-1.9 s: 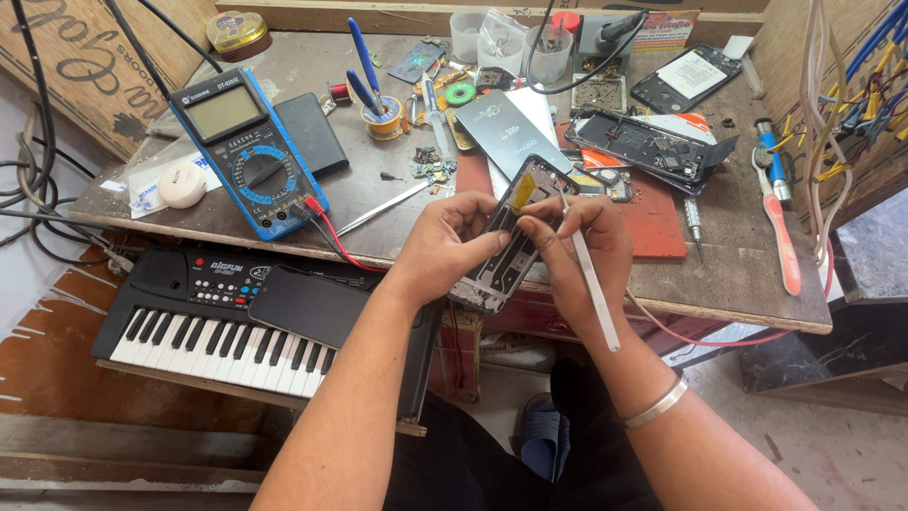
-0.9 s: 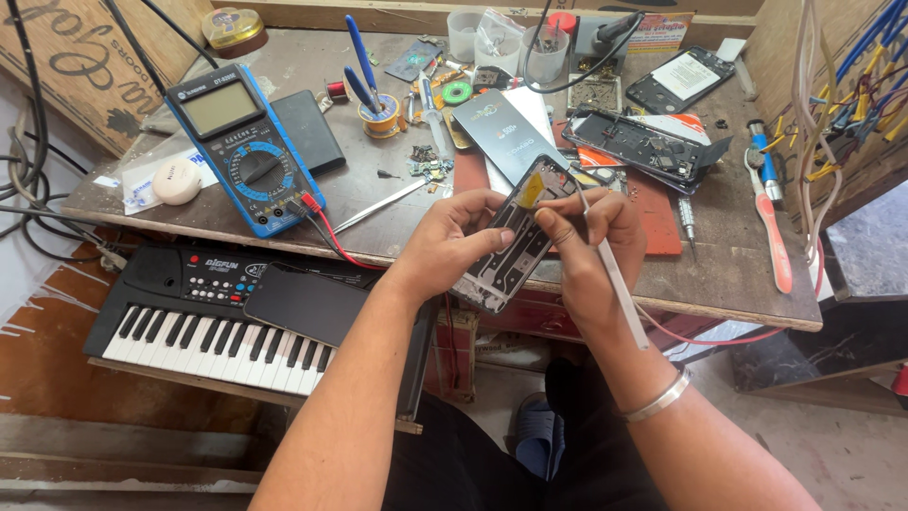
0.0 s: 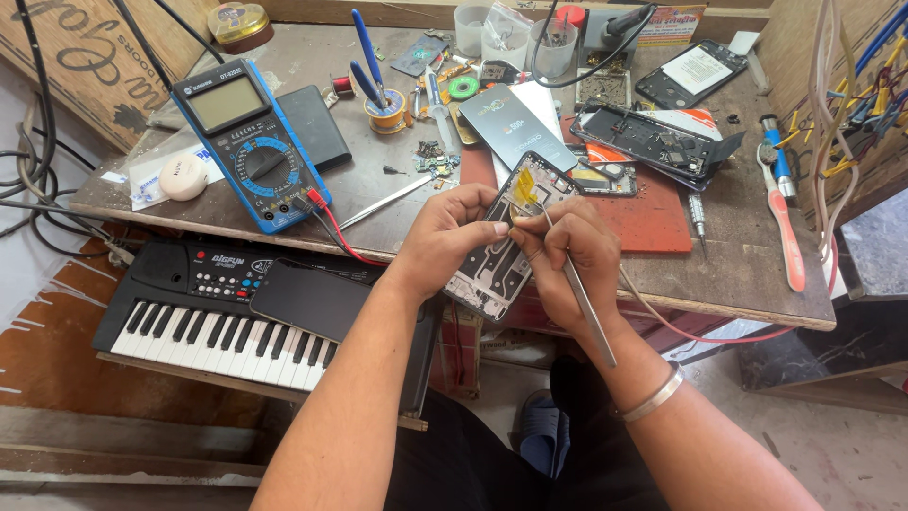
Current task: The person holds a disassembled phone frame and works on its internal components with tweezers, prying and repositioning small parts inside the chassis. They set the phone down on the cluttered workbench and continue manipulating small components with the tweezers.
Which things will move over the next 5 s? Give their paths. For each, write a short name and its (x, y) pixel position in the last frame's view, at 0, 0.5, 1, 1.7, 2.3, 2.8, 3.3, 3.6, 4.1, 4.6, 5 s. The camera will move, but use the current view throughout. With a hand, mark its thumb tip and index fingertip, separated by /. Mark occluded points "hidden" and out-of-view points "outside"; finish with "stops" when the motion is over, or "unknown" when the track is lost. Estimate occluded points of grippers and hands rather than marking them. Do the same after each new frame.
phone frame with yellow tape: (511, 237) (512, 237) (513, 240) (515, 233) (515, 242) (518, 244) (520, 244) (521, 244) (514, 234) (592, 241) (623, 233)
long metal tweezers: (580, 292) (601, 290) (604, 294) (575, 277) (581, 290) (598, 291) (603, 294) (604, 293) (572, 286) (654, 267) (614, 273)
left hand: (504, 230)/(512, 211) (504, 231)/(516, 213) (504, 233)/(517, 215) (509, 232)/(515, 216) (509, 236)/(519, 217) (511, 234)/(525, 217) (513, 234)/(527, 218) (515, 235)/(529, 218) (508, 234)/(515, 211) (479, 196)/(514, 206) (485, 200)/(510, 210)
right hand: (516, 233)/(561, 258) (532, 230)/(577, 259) (536, 233)/(582, 263) (520, 223)/(561, 235) (532, 217)/(568, 250) (540, 219)/(580, 256) (545, 218)/(585, 258) (547, 218)/(589, 258) (526, 224)/(564, 251) (607, 231)/(635, 230) (630, 227)/(647, 216)

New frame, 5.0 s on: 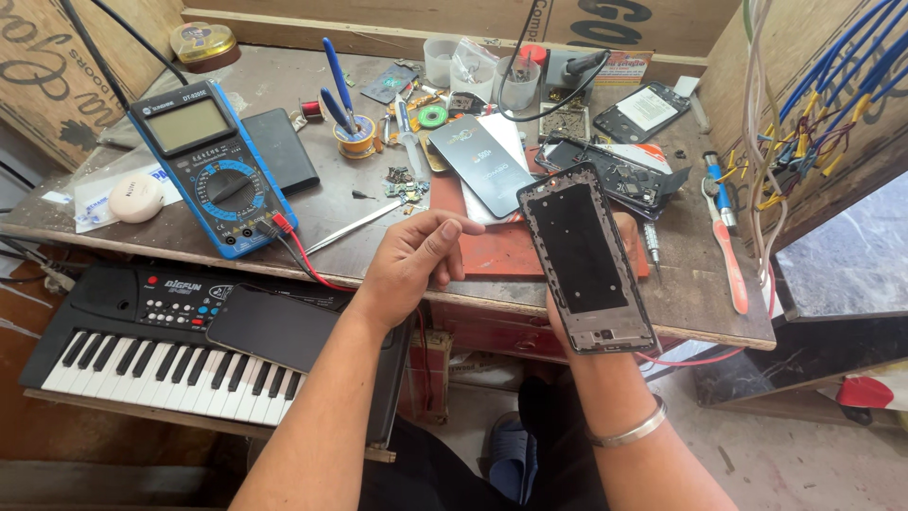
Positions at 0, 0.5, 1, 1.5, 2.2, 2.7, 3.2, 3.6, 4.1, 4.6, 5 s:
phone frame with yellow tape: (585, 258) (473, 262) (475, 265) (479, 271) (461, 247) (454, 239) (400, 242) (347, 268) (352, 231) (356, 223) (353, 221)
long metal tweezers: (577, 296) (537, 302) (524, 305) (533, 314) (568, 307) (564, 303) (559, 303) (559, 300) (555, 286) (560, 291) (551, 303)
left hand: (454, 225)/(478, 235) (470, 244)/(475, 203) (469, 256)/(482, 215) (470, 255)/(492, 226) (444, 223)/(456, 192) (425, 219)/(440, 190) (391, 257)/(381, 217) (342, 284)/(301, 251) (373, 291)/(316, 248) (371, 278)/(335, 237) (463, 256)/(462, 247)
right hand: (591, 253)/(606, 243) (495, 249)/(525, 264) (481, 248)/(514, 266) (486, 246)/(521, 276) (534, 238)/(564, 267) (531, 237)/(554, 262) (520, 243)/(545, 264) (521, 240)/(538, 256) (516, 241)/(530, 254) (511, 244)/(529, 258) (506, 260)/(523, 273)

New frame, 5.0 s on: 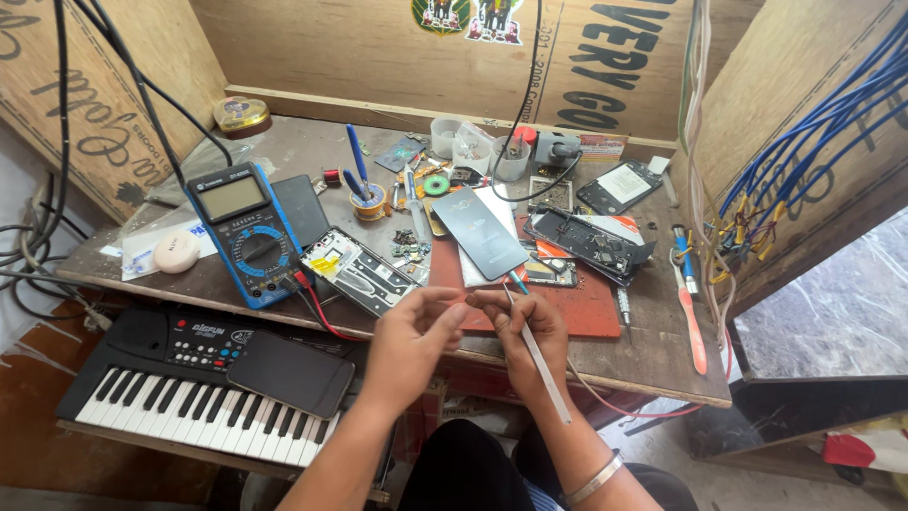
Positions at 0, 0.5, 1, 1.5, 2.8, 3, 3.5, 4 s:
long metal tweezers: (536, 355) (548, 344) (541, 343) (535, 353) (549, 335) stops
tiny phone component: (467, 295) (485, 293) (482, 300) stops
left hand: (457, 309)/(457, 300) (480, 310)/(479, 298) (474, 306)/(469, 286) (472, 303)/(471, 293) (470, 303)/(474, 296) stops
right hand: (496, 314)/(511, 326) (507, 302)/(530, 308) (498, 306)/(521, 311) (480, 321)/(504, 327) (515, 309)/(511, 301) (520, 304)/(512, 301) (525, 303)/(521, 300) (517, 303)/(523, 298)

